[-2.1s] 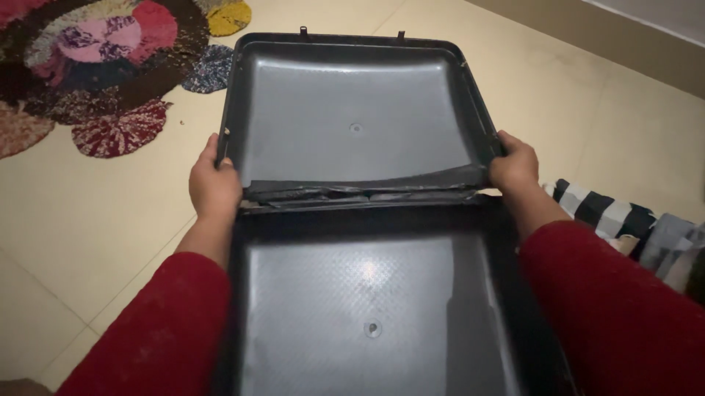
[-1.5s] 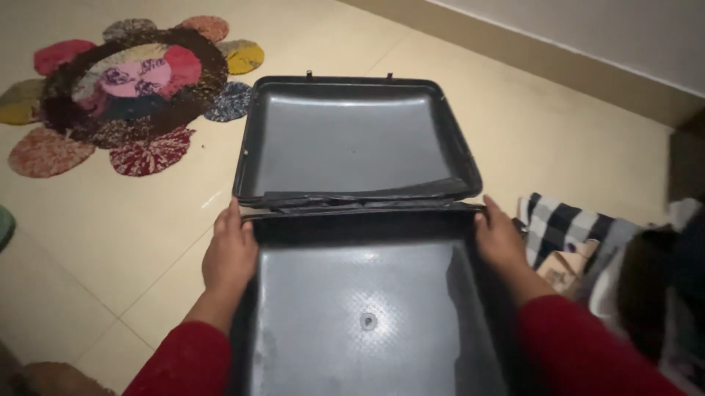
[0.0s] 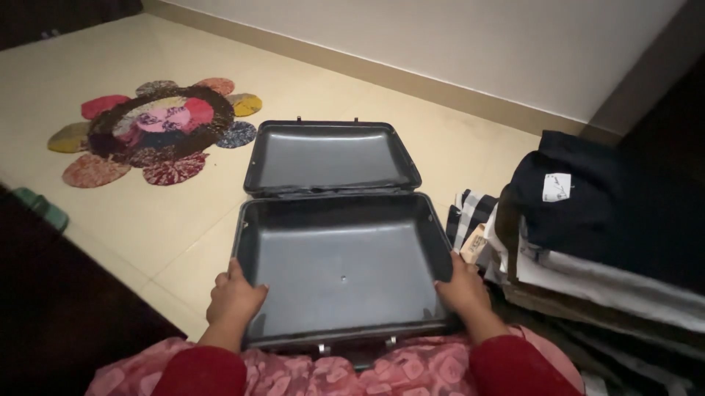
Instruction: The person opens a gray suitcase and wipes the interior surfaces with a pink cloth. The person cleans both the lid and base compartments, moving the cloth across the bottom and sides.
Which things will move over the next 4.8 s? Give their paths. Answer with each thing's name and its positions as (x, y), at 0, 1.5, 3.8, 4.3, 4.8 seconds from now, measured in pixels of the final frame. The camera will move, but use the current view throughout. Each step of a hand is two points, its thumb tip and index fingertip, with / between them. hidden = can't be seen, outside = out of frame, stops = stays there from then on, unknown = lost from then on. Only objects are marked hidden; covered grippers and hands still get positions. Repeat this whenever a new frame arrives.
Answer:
left hand: (267, 287)/(230, 259) (286, 282)/(282, 265) outside outside outside
right hand: (437, 283)/(456, 250) (437, 261)/(434, 251) unknown

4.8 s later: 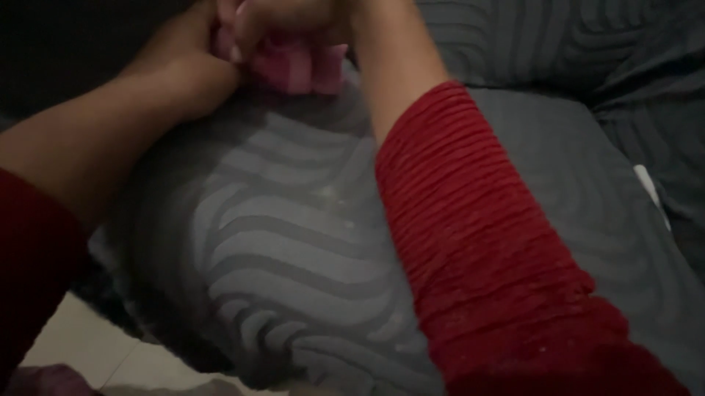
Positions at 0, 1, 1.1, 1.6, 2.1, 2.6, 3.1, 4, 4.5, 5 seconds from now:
pink patterned cloth: (286, 61) (244, 96) (243, 91) (179, 103) (135, 128) outside outside outside outside outside
left hand: (247, 71)/(234, 10) (198, 96)/(212, 85) (200, 99)/(218, 91) (125, 128)/(128, 127) (76, 155)/(85, 144) outside outside unknown
right hand: (241, 48)/(237, 37) (174, 61)/(169, 61) (168, 56)/(158, 55) (137, 38)/(128, 45) (109, 49)/(80, 67) outside outside outside outside outside

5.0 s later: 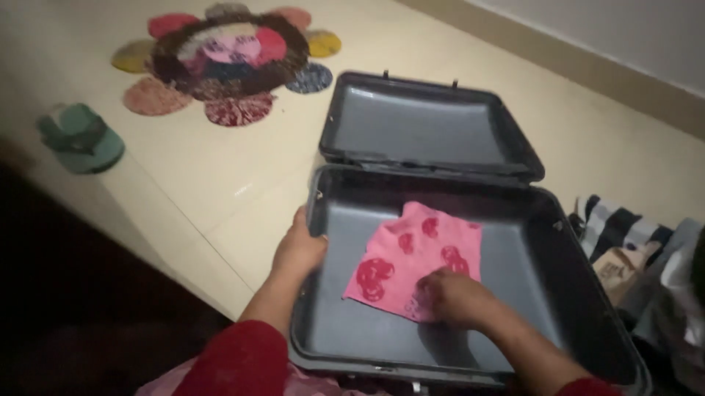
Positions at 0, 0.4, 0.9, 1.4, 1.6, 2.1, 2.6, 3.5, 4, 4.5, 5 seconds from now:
gray hard-shell suitcase: (427, 189) (423, 194) (415, 180) (438, 183) (440, 184) (427, 168) (425, 164) (402, 157) (398, 147) (377, 136) (370, 143)
pink patterned cloth: (413, 260) (388, 298) (444, 273) (443, 275) (463, 293) (358, 242) (442, 231) (452, 282) (401, 294) (401, 245) (416, 239)
left hand: (326, 237)/(300, 204) (320, 231)/(291, 210) (303, 228)/(292, 215) (313, 238)/(299, 231) (315, 239)/(301, 231) (302, 237)/(285, 225) (308, 232)/(293, 220) (314, 225)/(302, 219) (319, 230)/(310, 233) (342, 222)/(337, 235) (313, 211)/(278, 221)
right hand: (430, 310)/(423, 300) (385, 356)/(362, 353) (410, 316)/(415, 281) (426, 307)/(410, 274) (436, 286)/(449, 265) (339, 285)/(318, 268) (421, 245)/(418, 221) (410, 291)/(433, 314) (378, 294)/(386, 306) (388, 255)/(382, 236) (419, 257)/(414, 251)

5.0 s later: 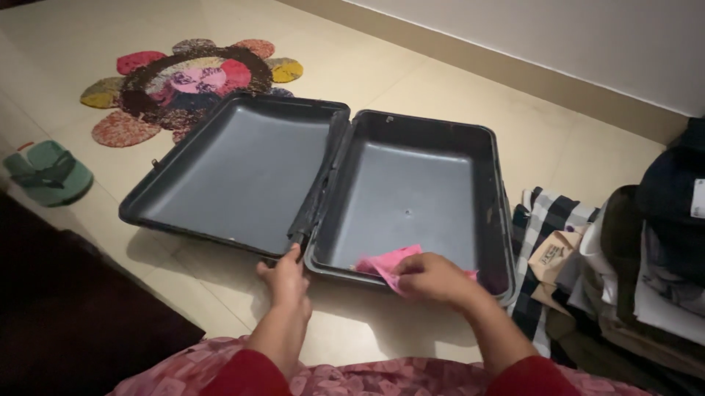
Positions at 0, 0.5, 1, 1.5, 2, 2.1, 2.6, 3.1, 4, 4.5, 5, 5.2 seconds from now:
gray hard-shell suitcase: (336, 185) (341, 185) (347, 182) (360, 179) (369, 183) (364, 184) (366, 185) (366, 181) (351, 177) (359, 187) (363, 200) (382, 206)
pink patterned cloth: (397, 266) (399, 258) (432, 241) (436, 229) (405, 234) (400, 232) (396, 232) (421, 227) (389, 245) (379, 289) (347, 316) (380, 317)
left hand: (295, 247)/(262, 260) (311, 255)/(284, 265) (303, 254)/(321, 263) (348, 257)/(366, 282) (368, 269)/(377, 295) (359, 261)/(367, 283) (276, 255)/(267, 247) (278, 255)/(236, 246) (306, 282)/(274, 272) (283, 290)/(255, 288) (323, 291)/(316, 284) (356, 329)/(370, 310)
right hand: (402, 283)/(397, 277) (371, 274)/(365, 256) (421, 256)/(419, 245) (429, 247)/(422, 236) (374, 280)/(364, 258) (378, 278)/(366, 262) (391, 266)/(379, 260) (415, 262)/(402, 257) (357, 292)/(366, 291) (368, 302)/(385, 297) (350, 309)/(338, 289) (402, 315)/(387, 292)

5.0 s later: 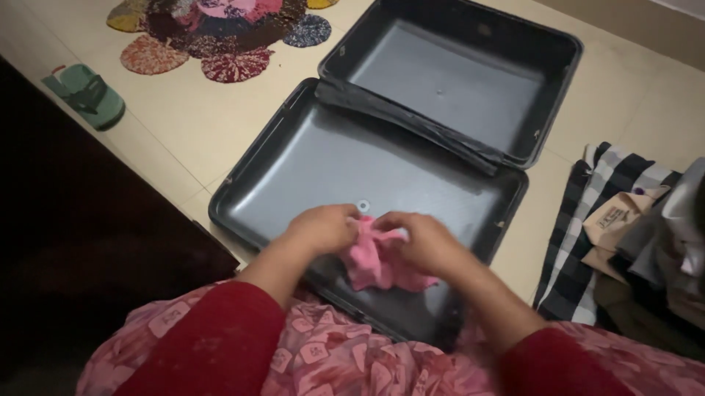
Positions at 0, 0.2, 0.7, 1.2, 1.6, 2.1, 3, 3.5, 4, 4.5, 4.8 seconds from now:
gray hard-shell suitcase: (413, 132) (434, 140) (434, 140) (434, 140) (422, 137) (416, 137) (422, 149) (423, 140) (416, 141) (413, 135) (414, 134)
pink patterned cloth: (380, 255) (413, 261) (370, 245) (398, 266) (384, 267) (374, 272) (432, 205) (341, 236) (370, 174) (482, 250) (407, 245)
left hand: (357, 228)/(350, 222) (388, 269)/(403, 253) (341, 269)/(331, 236) (349, 217)/(349, 185) (331, 206)/(294, 175) (319, 200)/(284, 189) (336, 214)/(299, 181) (340, 190)/(313, 169) (332, 224)/(339, 185) (338, 238)/(352, 219) (351, 238)/(353, 228)
right hand: (384, 249)/(373, 229) (436, 261)/(422, 237) (433, 267)/(424, 244) (399, 284)/(414, 277) (389, 305)/(376, 299) (404, 295)/(384, 286) (427, 240)/(430, 213) (334, 297)/(306, 280) (365, 206)/(356, 177) (470, 237)/(470, 227) (366, 287)/(361, 281)

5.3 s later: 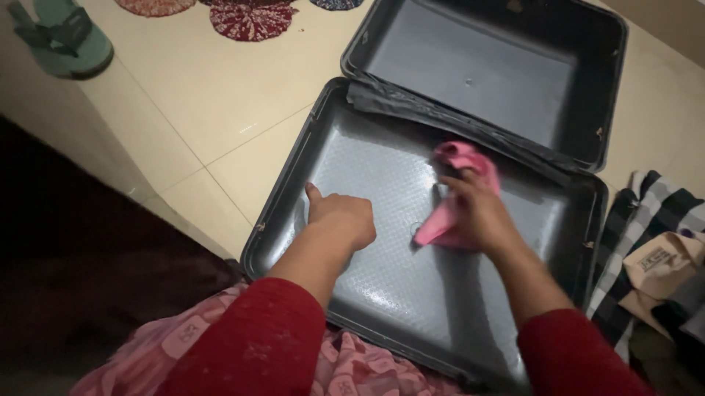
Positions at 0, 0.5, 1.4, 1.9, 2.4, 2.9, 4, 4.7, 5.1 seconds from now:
gray hard-shell suitcase: (463, 134) (453, 129) (454, 141) (473, 142) (462, 137) (461, 138) (462, 125) (474, 112) (497, 115)
pink patterned cloth: (460, 196) (433, 277) (371, 237) (370, 181) (487, 207) (413, 287) (475, 181) (496, 201) (482, 222)
left hand: (353, 225)/(356, 226) (370, 236)/(370, 217) (362, 208)/(358, 212) (366, 217)/(351, 200) (350, 219)/(344, 226) (353, 220)/(347, 224) (364, 195)/(344, 174) (362, 197)/(364, 171) (470, 274)/(445, 205)
right hand: (446, 232)/(445, 177) (421, 245)/(418, 234) (351, 283)/(337, 256) (380, 218)/(379, 184) (480, 236)/(491, 220) (417, 305)/(417, 301) (474, 229)/(483, 204) (484, 261)/(495, 230) (485, 245)/(490, 222)

